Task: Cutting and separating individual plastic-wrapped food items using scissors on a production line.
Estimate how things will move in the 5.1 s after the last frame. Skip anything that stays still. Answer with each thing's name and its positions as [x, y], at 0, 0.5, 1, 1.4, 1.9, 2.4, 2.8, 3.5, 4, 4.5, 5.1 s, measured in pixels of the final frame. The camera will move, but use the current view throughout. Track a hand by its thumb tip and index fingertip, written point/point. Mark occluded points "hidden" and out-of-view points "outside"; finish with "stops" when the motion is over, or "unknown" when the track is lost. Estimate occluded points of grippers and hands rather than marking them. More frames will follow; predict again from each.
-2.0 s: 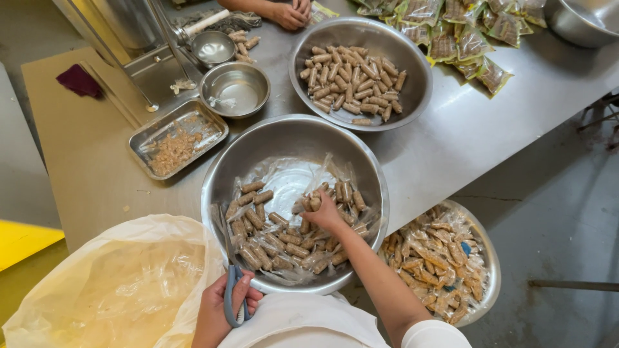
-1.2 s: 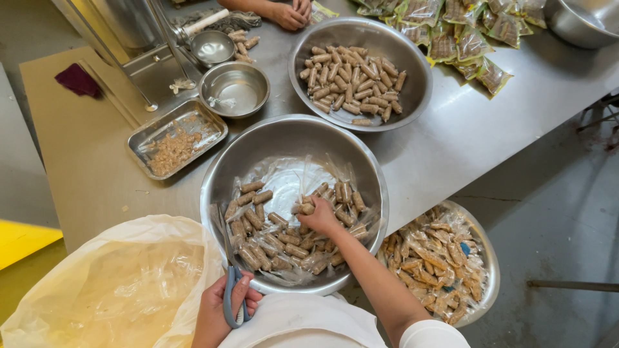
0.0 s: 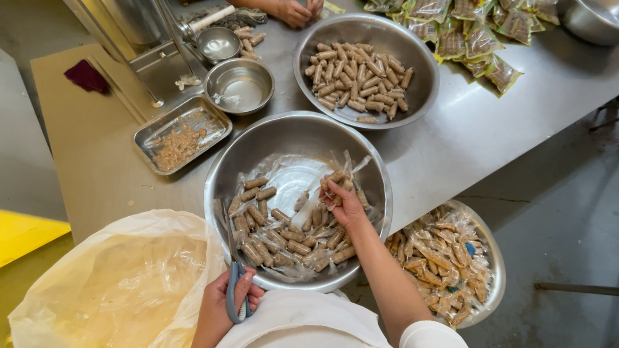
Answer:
grey-handled scissors: [235, 267] [236, 265] [236, 266] [237, 267] [232, 266] [228, 272] [199, 303] outside [177, 324] [158, 330] [150, 346]
bunch of plastic-wrapped sausages: [334, 188] [332, 191] [345, 178] [290, 181] [272, 205] [289, 193] [240, 202] [261, 184] [238, 210] [198, 240] [178, 268]
left hand: [250, 273]/[257, 275] [252, 274]/[257, 276] [251, 272]/[254, 278] [251, 277]/[255, 276] [245, 272]/[251, 275] [243, 281]/[247, 281] [208, 335]/[205, 314] outside outside/[177, 320] outside/[164, 345] outside
right hand: [328, 184]/[328, 177] [337, 174]/[331, 183] [341, 174]/[343, 165] [289, 192]/[289, 179] [277, 217]/[275, 197] [278, 204]/[290, 190] [237, 231]/[228, 195] [246, 211]/[248, 176] [233, 234]/[230, 204] [198, 272]/[190, 243] [181, 291]/[171, 271]

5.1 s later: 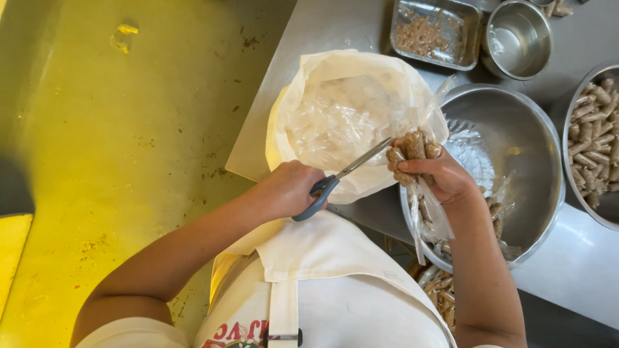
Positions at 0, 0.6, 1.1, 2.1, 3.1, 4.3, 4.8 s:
grey-handled scissors: [336, 178] [337, 176] [333, 177] [320, 173] [363, 187] [353, 182] [356, 179]
bunch of plastic-wrapped sausages: [412, 152] [405, 154] [402, 150] [381, 159] [445, 107] [424, 115] [420, 117]
left hand: [324, 203]/[319, 194] [327, 202]/[321, 195] [320, 202]/[320, 196] [314, 195]/[314, 197] [366, 213]/[365, 219] [352, 207]/[352, 215] [353, 205]/[354, 212]
right hand: [398, 169]/[397, 146] [388, 173]/[390, 149] [385, 173]/[394, 149] [384, 171]/[383, 156] [444, 98]/[439, 93] [415, 105]/[423, 101] [414, 106]/[419, 105]

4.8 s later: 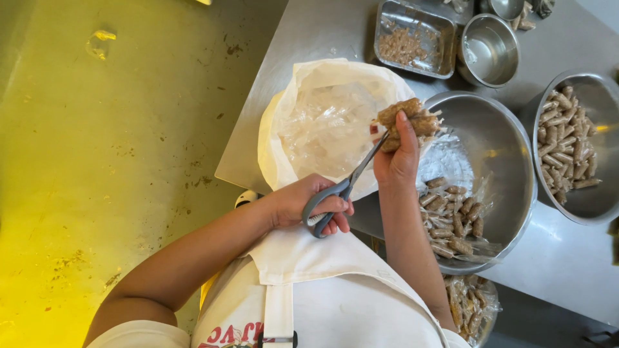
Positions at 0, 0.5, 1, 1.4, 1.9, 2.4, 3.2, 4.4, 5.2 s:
grey-handled scissors: [349, 183] [346, 173] [340, 170] [341, 178] [322, 181] [316, 178] [317, 174] [272, 29] [321, 60]
bunch of plastic-wrapped sausages: [406, 122] [402, 127] [405, 129] [402, 137] [372, 146] [362, 152] [365, 155] hidden hidden
left hand: [348, 207]/[348, 214] [350, 194]/[350, 202] [343, 187]/[343, 197] [340, 206]/[334, 196] [320, 205]/[316, 206] [315, 201]/[314, 199] [317, 195]/[314, 198] [291, 62]/[280, 23] [331, 92]/[329, 70]
right hand: [400, 111]/[405, 111] [403, 115]/[402, 119] [399, 118]/[407, 122] [388, 139]/[410, 117] [376, 150]/[376, 124] [368, 154]/[365, 131] [374, 161]/[369, 137] [300, 125]/[301, 109] [390, 151]/[394, 150]

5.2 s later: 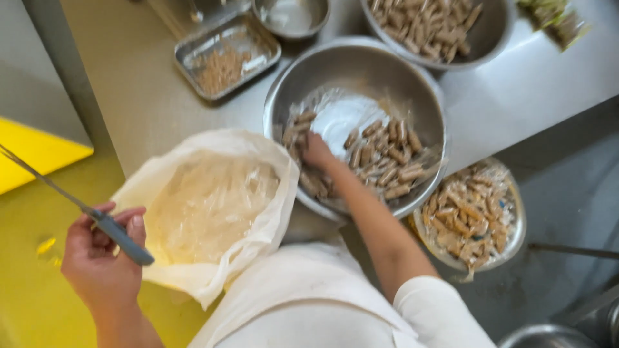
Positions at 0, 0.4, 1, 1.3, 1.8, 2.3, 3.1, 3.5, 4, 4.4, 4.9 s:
grey-handled scissors: [92, 213] [160, 212] [212, 217] [226, 207] [249, 200] [262, 201] [262, 207] [272, 235] [224, 263] [220, 272] [208, 273]
bunch of plastic-wrapped sausages: hidden hidden hidden [331, 170] [404, 99] [414, 114] [389, 136] [318, 141] [257, 187] [253, 193] [251, 191]
left hand: [135, 218]/[112, 208] [192, 216]/[171, 205] [232, 221]/[213, 206] [245, 213]/[223, 199] [261, 210]/[243, 192] [267, 211]/[257, 196] [272, 220]/[255, 202] [284, 260]/[271, 242] [235, 291]/[228, 290] [226, 303]/[225, 295] [220, 301]/[221, 303]
right hand: [303, 143]/[306, 138] [349, 177]/[350, 184] [338, 177]/[333, 166] [343, 181]/[338, 166] [394, 114]/[393, 96] [411, 123]/[420, 114] [381, 143]/[388, 127] [313, 164]/[302, 143] [271, 218]/[252, 185] [266, 221]/[247, 190] [264, 204]/[253, 186]

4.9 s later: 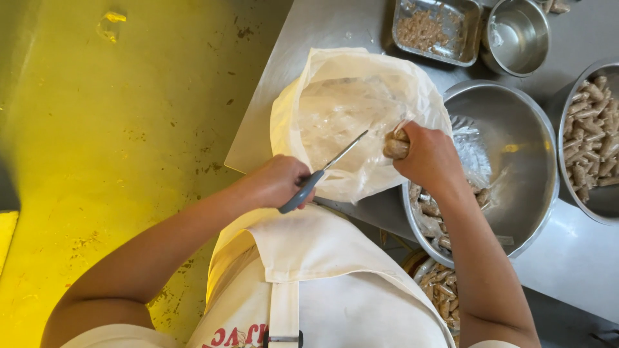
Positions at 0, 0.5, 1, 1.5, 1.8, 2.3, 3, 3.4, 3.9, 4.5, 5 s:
grey-handled scissors: [320, 172] [319, 176] [319, 173] [376, 193] [375, 182] [370, 184] [367, 181] [367, 180] [357, 181] [349, 171] [357, 183]
bunch of plastic-wrapped sausages: [397, 145] [384, 145] [374, 158] [440, 93] [436, 101] [434, 111] [432, 117] [428, 124] [429, 131] [485, 141] [443, 142]
left hand: [311, 200]/[307, 202] [313, 204]/[308, 203] [310, 200]/[307, 205] [373, 219]/[373, 231] [375, 201]/[376, 214] [372, 211]/[373, 219] [370, 208]/[369, 214] [371, 206]/[369, 211] [361, 203]/[361, 211] [352, 191]/[350, 197] [359, 204]/[354, 203]
right hand: [398, 164]/[400, 143] [396, 158]/[398, 143] [395, 164]/[392, 156] [448, 85]/[436, 72] [449, 93]/[439, 75] [440, 101]/[435, 86] [431, 106]/[436, 103] [425, 114]/[433, 110] [434, 124]/[432, 121] [494, 133]/[488, 131] [448, 134]/[438, 130]

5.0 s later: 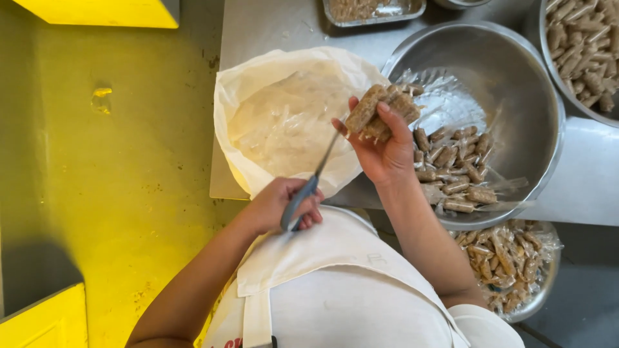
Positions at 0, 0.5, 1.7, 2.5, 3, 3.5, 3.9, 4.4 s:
grey-handled scissors: [313, 181] [298, 159] [348, 158] [349, 160] [356, 159] [373, 164] [325, 169] [299, 178]
bunch of plastic-wrapped sausages: [381, 113] [567, 53] hidden hidden hidden hidden hidden hidden
bunch of plastic-wrapped sausages: hidden hidden [511, 115] [473, 99] [442, 116] [472, 95] [402, 123] [366, 131]
left hand: [320, 202]/[319, 200] [309, 176]/[310, 178] [360, 178]/[357, 173] [363, 176]/[360, 173] [369, 174]/[365, 172] [373, 192]/[361, 177] [324, 202]/[313, 197] [294, 211]/[287, 210]
right hand: [379, 104]/[375, 102] outside/[573, 16] [497, 121]/[519, 117] [467, 105]/[479, 95] [448, 125]/[449, 107] [446, 113]/[467, 71] [389, 147]/[393, 104] [360, 155]/[357, 119]

